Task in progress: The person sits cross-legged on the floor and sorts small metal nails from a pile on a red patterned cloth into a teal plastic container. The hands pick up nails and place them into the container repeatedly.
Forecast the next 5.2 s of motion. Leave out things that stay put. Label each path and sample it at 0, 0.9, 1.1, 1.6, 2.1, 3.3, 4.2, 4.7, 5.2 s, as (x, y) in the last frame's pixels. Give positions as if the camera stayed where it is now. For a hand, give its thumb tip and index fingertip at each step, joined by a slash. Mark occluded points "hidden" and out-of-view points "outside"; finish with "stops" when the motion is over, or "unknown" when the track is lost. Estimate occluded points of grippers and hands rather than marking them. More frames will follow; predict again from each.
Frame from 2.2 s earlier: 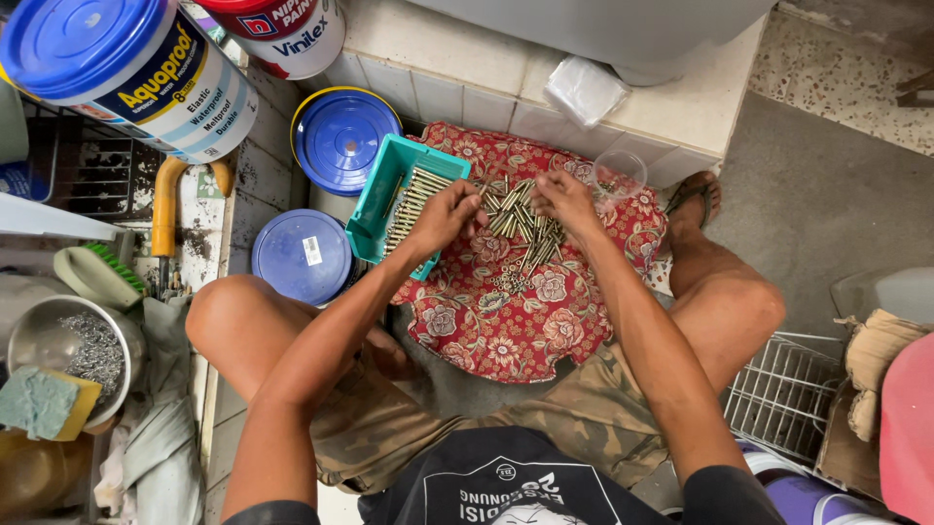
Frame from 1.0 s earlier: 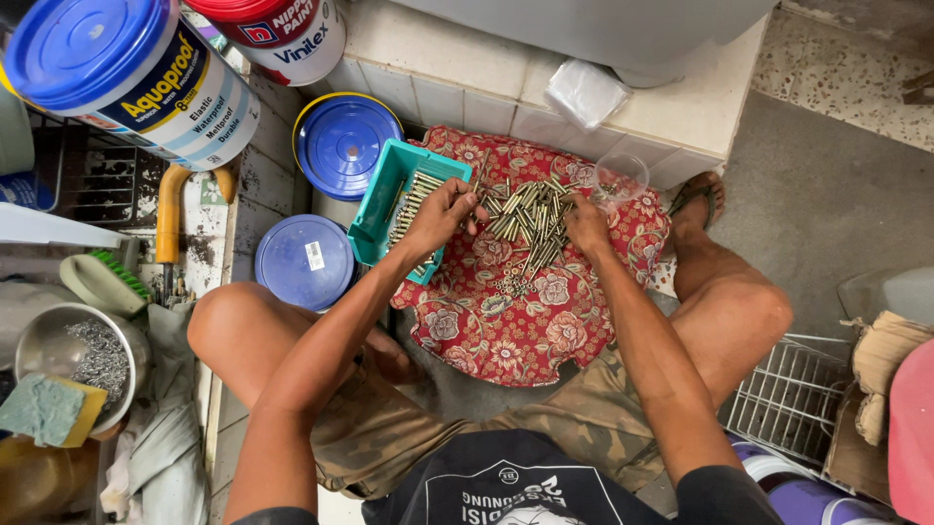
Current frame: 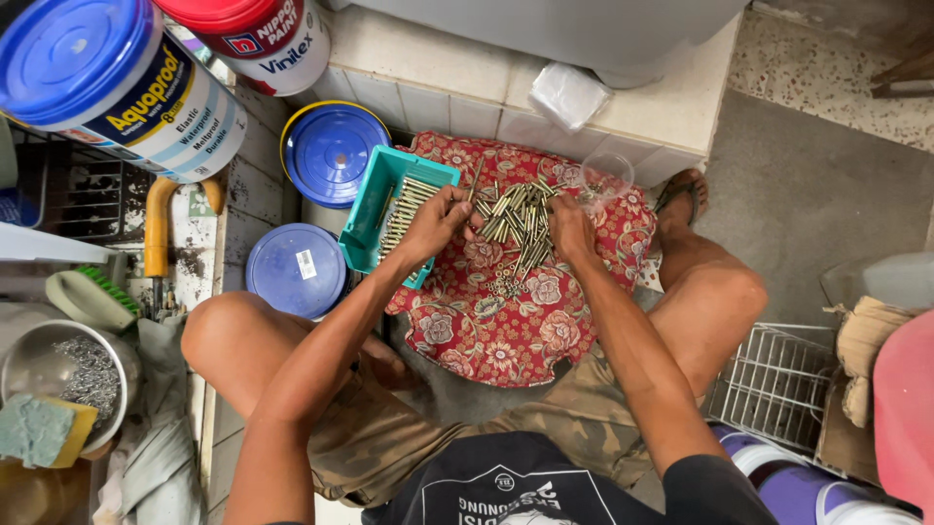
long brass-colored bolt: (474, 184) (468, 184) (459, 181) (458, 176) (467, 165) (467, 177) (474, 191) (474, 185) (469, 199)
left hand: (467, 205)/(473, 202) (464, 201)/(470, 199) (454, 191)/(459, 189) (451, 189)/(458, 189) (455, 184)/(462, 182) (461, 192)/(463, 195) (466, 209)/(468, 213) (464, 208)/(466, 210) (463, 215)/(467, 219)
right hand: (550, 229)/(544, 221) (538, 205)/(539, 197) (528, 213)/(524, 201) (491, 210)/(487, 198) (498, 178)/(497, 176) (551, 231)/(550, 220) (506, 253)/(487, 227) (545, 234)/(544, 200) (534, 214)/(533, 203)

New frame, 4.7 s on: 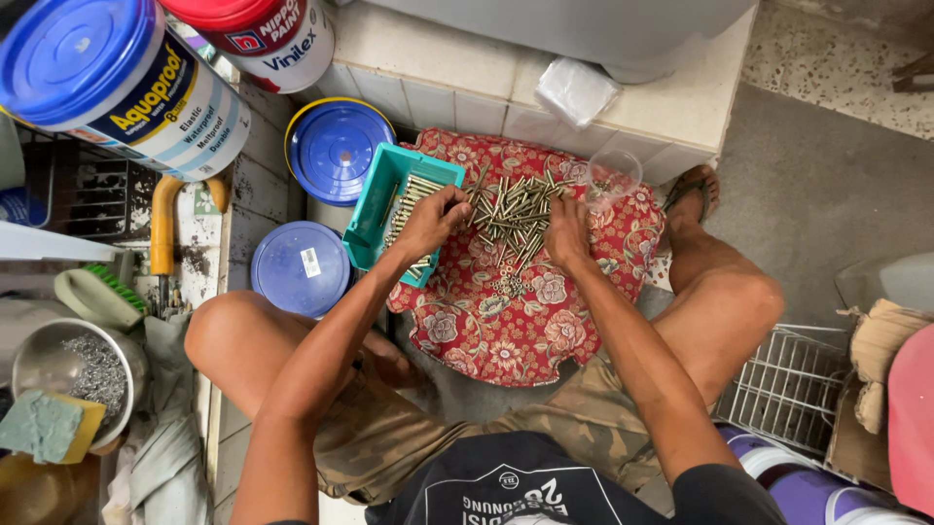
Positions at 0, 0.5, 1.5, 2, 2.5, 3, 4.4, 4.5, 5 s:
long brass-colored bolt: (479, 182) (474, 196) (477, 198) (476, 198) (475, 198) (477, 197) (487, 209) stops
left hand: (468, 206)/(470, 207) (468, 213)/(471, 216) (470, 211)/(473, 215) (468, 209)/(472, 214) (468, 209)/(470, 212) (471, 210)/(477, 216) (483, 223)/(487, 229) (481, 222)/(485, 227) (479, 213)/(485, 215)
right hand: (551, 231)/(550, 197) (540, 210)/(539, 200) (528, 175)/(528, 156) (517, 180)/(519, 160) (514, 184)/(515, 159) (509, 193)/(505, 177) (521, 160)/(530, 152) (521, 160)/(531, 152) (499, 187)/(511, 174)

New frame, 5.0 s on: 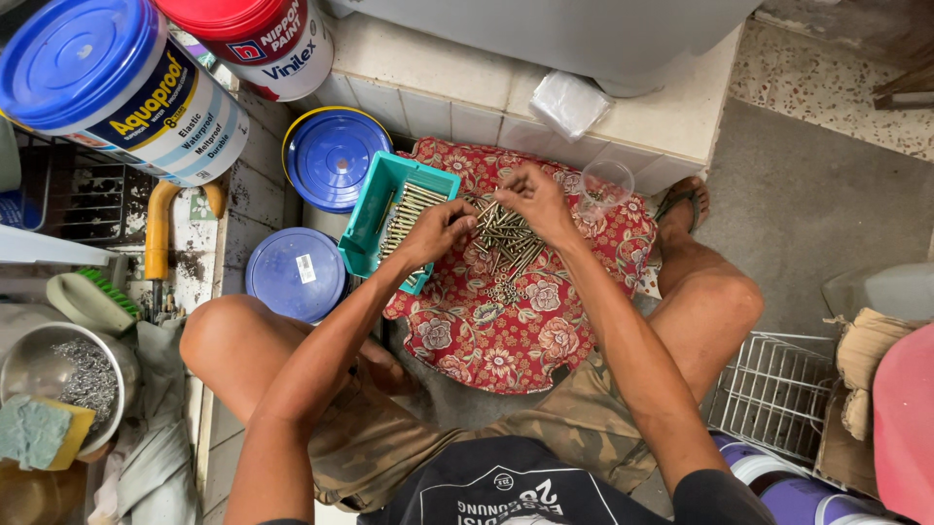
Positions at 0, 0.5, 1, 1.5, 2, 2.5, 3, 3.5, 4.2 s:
left hand: (475, 222)/(480, 223) (475, 214)/(475, 216) (465, 206)/(470, 208) (461, 206)/(476, 201) (464, 206)/(469, 203) (466, 203)/(463, 205) (461, 205)/(461, 207) (463, 200)/(463, 202) (476, 229)/(474, 227)
right hand: (495, 196)/(506, 183) (501, 191)/(500, 191) (508, 236)/(512, 232) (549, 257)/(547, 250) (563, 239)/(553, 234) (537, 216)/(537, 192) (521, 213)/(535, 199) (518, 178)/(532, 159) (499, 226)/(506, 202)

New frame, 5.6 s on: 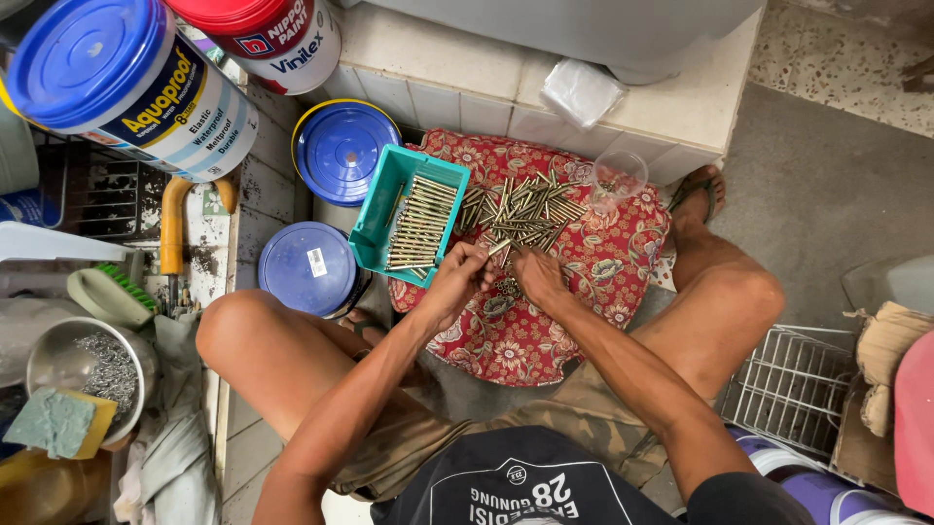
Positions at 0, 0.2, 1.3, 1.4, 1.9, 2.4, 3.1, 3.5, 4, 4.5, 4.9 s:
small metal nut: hidden hidden hidden hidden hidden hidden hidden hidden hidden (512, 211) (504, 230)
right hand: (518, 278)/(519, 276) (511, 273)/(511, 269) (508, 243)/(507, 233) (507, 241)/(506, 232) (508, 236)/(506, 222) (510, 231)/(507, 221) (504, 244)/(503, 228) (505, 242)/(506, 231) (513, 272)/(510, 262) (513, 217)/(515, 199) (509, 238)/(505, 222)

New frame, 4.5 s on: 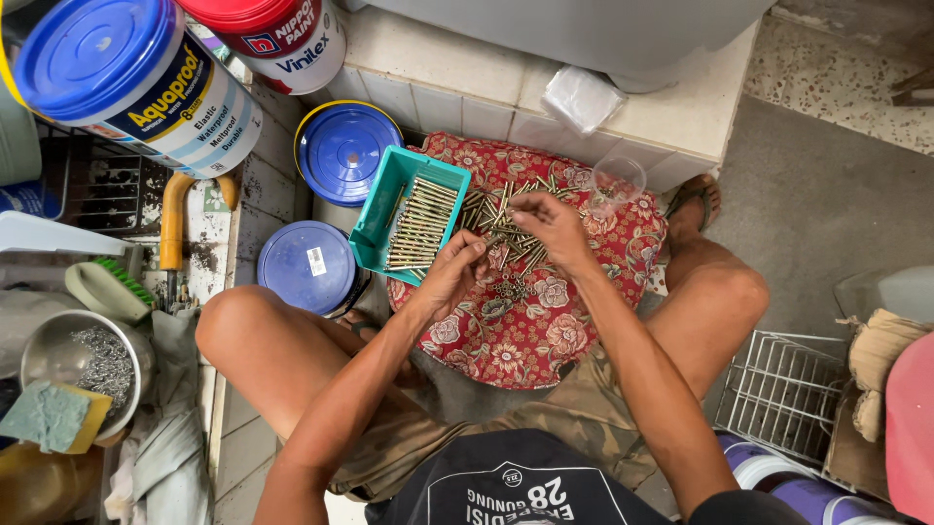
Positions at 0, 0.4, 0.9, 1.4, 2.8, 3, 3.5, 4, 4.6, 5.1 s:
long brass-colored bolt: (493, 241) (494, 241) (496, 240) (499, 243) (498, 241) (498, 241) (422, 190) hidden hidden hidden
small metal nut: (511, 211) (504, 230) (503, 234) (510, 238) (512, 238) (510, 238) hidden hidden hidden hidden
left hand: (483, 246)/(483, 247) (484, 245)/(482, 246) (485, 246)/(482, 246) (488, 248)/(489, 251) (487, 249)/(488, 247) (487, 247)/(488, 246) (421, 196)/(424, 186) (417, 204)/(424, 189) (432, 197)/(429, 192) (432, 198)/(414, 184)
right hand: (512, 218)/(515, 200) (508, 238)/(504, 222) (511, 239)/(502, 228) (514, 241)/(509, 236) (516, 241)/(516, 236) (515, 237)/(516, 238) (526, 223)/(531, 224) (516, 243)/(519, 238) (500, 245)/(505, 240) (511, 243)/(515, 239)

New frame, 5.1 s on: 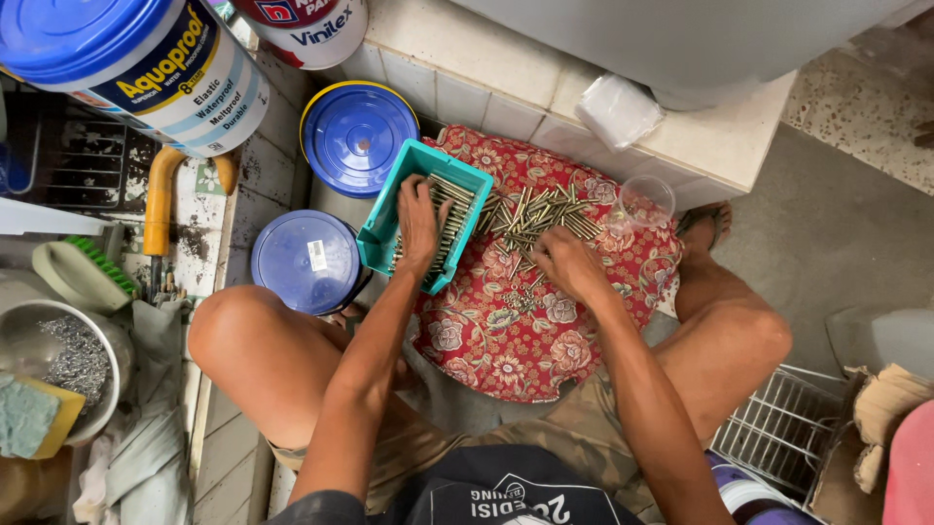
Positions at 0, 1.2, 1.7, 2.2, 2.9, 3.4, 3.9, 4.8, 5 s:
long brass-colored bolt: hidden hidden (520, 241) (498, 222) (509, 219) (510, 219) (508, 219) (502, 212) (503, 211)
left hand: (451, 201)/(433, 185) (498, 242)/(505, 222) (514, 237)/(509, 235) (486, 220)/(484, 230) (505, 234)/(506, 233) (507, 236)/(509, 233) (506, 236)/(508, 233) (497, 228)/(500, 230) (498, 229)/(500, 230)
right hand: (533, 261)/(537, 255) (545, 239)/(543, 233) (533, 245)/(528, 240) (545, 263)/(545, 249) (553, 253)/(551, 243) (555, 249)/(555, 244) (562, 223)/(563, 209) (555, 235)/(542, 210) (527, 249)/(533, 213)

